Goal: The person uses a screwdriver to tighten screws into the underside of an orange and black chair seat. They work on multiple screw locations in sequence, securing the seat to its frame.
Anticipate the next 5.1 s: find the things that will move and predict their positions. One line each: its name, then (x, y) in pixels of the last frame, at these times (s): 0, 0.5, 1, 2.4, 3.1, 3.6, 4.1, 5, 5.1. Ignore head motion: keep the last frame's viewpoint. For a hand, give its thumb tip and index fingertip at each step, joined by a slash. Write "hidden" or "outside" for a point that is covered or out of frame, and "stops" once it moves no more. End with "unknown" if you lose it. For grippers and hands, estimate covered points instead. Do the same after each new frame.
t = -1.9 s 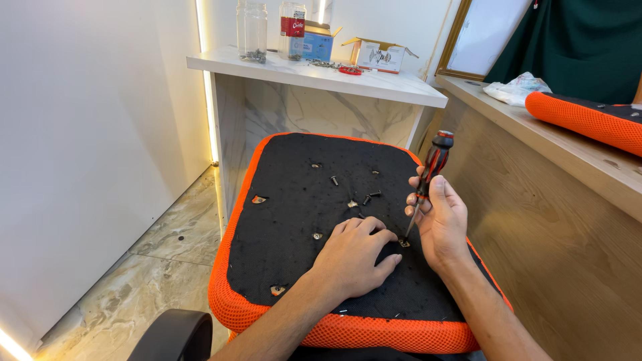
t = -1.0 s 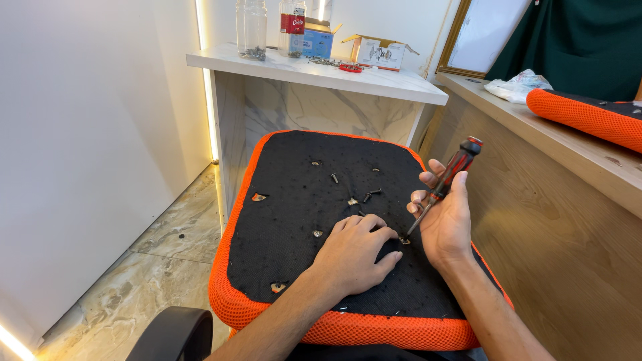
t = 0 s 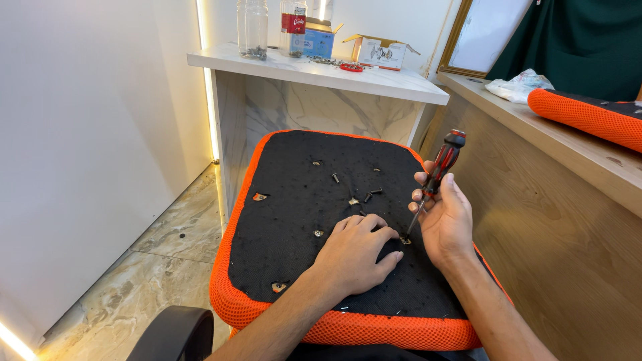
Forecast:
right hand: (452, 174)/(428, 166) (452, 176)/(425, 169) (452, 176)/(425, 167) (458, 175)/(437, 171) (436, 174)/(422, 170) (436, 175)/(420, 171) (453, 173)/(424, 168) (440, 174)/(420, 167) (430, 174)/(423, 171)

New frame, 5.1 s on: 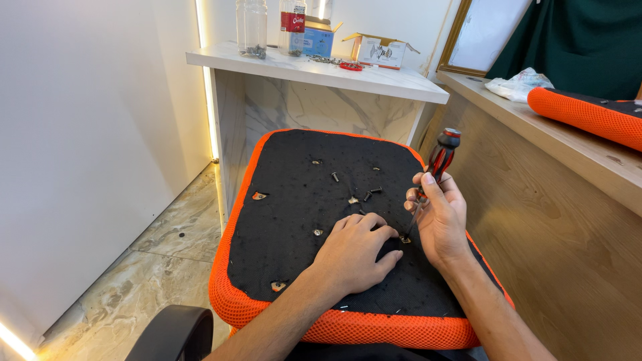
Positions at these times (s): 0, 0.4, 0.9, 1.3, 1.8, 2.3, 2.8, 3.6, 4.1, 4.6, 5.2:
red and black screwdriver: (433, 174) (434, 174) (435, 174) (436, 174) (439, 176) (439, 176) (437, 175) (441, 176) (448, 179) (451, 180) (441, 178)
right hand: (430, 173)/(423, 170) (446, 171)/(423, 164) (442, 171)/(423, 168) (452, 171)/(424, 161) (450, 171)/(428, 166) (458, 171)/(428, 162) (450, 174)/(426, 167) (440, 173)/(432, 173) (448, 171)/(435, 173) (445, 176)/(438, 169) (461, 173)/(433, 163)

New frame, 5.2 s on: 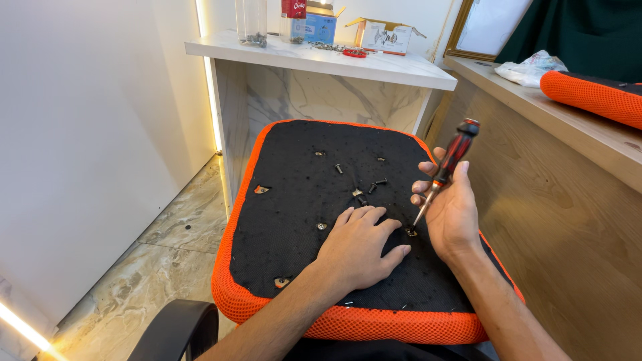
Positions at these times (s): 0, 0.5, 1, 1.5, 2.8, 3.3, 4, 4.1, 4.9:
red and black screwdriver: (445, 168) (443, 168) (443, 168) (442, 167) (454, 202) (435, 177) (356, 156) stops
short black screw: (412, 229) (412, 228) (412, 229) (413, 229) hidden hidden (326, 223) stops
left hand: (405, 252)/(394, 225) (405, 253)/(394, 226) (405, 253)/(394, 227) (406, 253)/(395, 227) (372, 237)/(365, 227) (320, 224)/(320, 212) (319, 228)/(323, 217) (319, 230)/(322, 220) (320, 234)/(325, 222)
right hand: (466, 163)/(437, 154) (463, 164)/(428, 158) (461, 165)/(428, 158) (458, 162)/(429, 157) (469, 193)/(451, 193) (450, 166)/(426, 163) (352, 154)/(346, 143) (355, 156)/(349, 144) (360, 158)/(344, 146)

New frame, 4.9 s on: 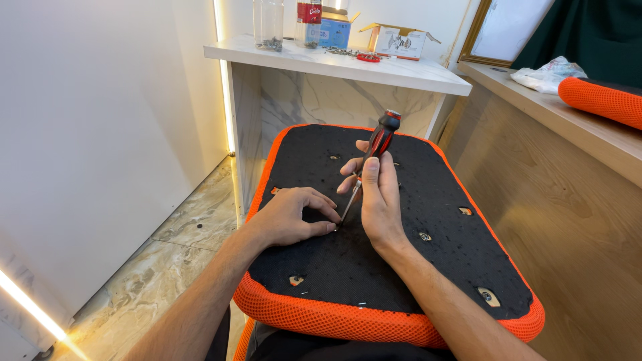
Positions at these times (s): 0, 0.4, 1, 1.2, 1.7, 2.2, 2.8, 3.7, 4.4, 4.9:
left hand: (332, 232)/(337, 221) (339, 232)/(335, 222) (340, 231)/(334, 219) (338, 232)/(330, 220) (340, 231)/(332, 221) (341, 231)/(327, 226) (348, 223)/(342, 213) (352, 216)/(342, 212) (353, 212)/(345, 210) (352, 211)/(344, 212)
right hand: (374, 157)/(358, 146) (379, 158)/(362, 151) (370, 163)/(358, 154) (375, 159)/(364, 151) (368, 162)/(362, 151) (362, 165)/(359, 152) (361, 164)/(349, 157) (368, 162)/(347, 154) (363, 159)/(355, 155) (366, 160)/(352, 156)

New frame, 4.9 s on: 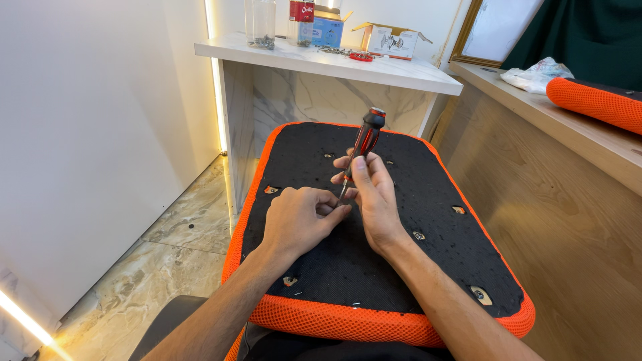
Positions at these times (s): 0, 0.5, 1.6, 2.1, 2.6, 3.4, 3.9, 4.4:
right hand: (360, 160)/(346, 155) (375, 159)/(351, 151) (366, 159)/(339, 152) (370, 158)/(343, 154) stops

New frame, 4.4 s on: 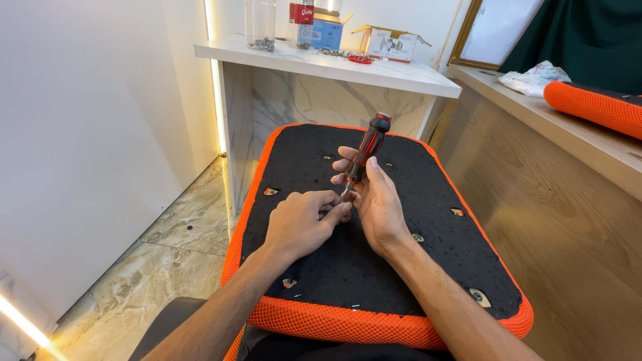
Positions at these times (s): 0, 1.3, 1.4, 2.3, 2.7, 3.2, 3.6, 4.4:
red and black screwdriver: (360, 162) (369, 166) (373, 168) (361, 163) (361, 163) (350, 159) (336, 152) (369, 165)
left hand: (348, 208)/(343, 212) (343, 227)/(343, 215) (338, 231)/(334, 208) (328, 232)/(321, 204) (326, 231)/(325, 212) (341, 223)/(332, 218) (341, 223)/(334, 217) (344, 218)/(336, 214)
right hand: (374, 160)/(344, 155) (362, 157)/(353, 159) (373, 158)/(353, 155) (349, 166)/(340, 163) (368, 161)/(340, 151) (356, 163)/(332, 158) (335, 147)/(352, 112) (367, 151)/(397, 114)

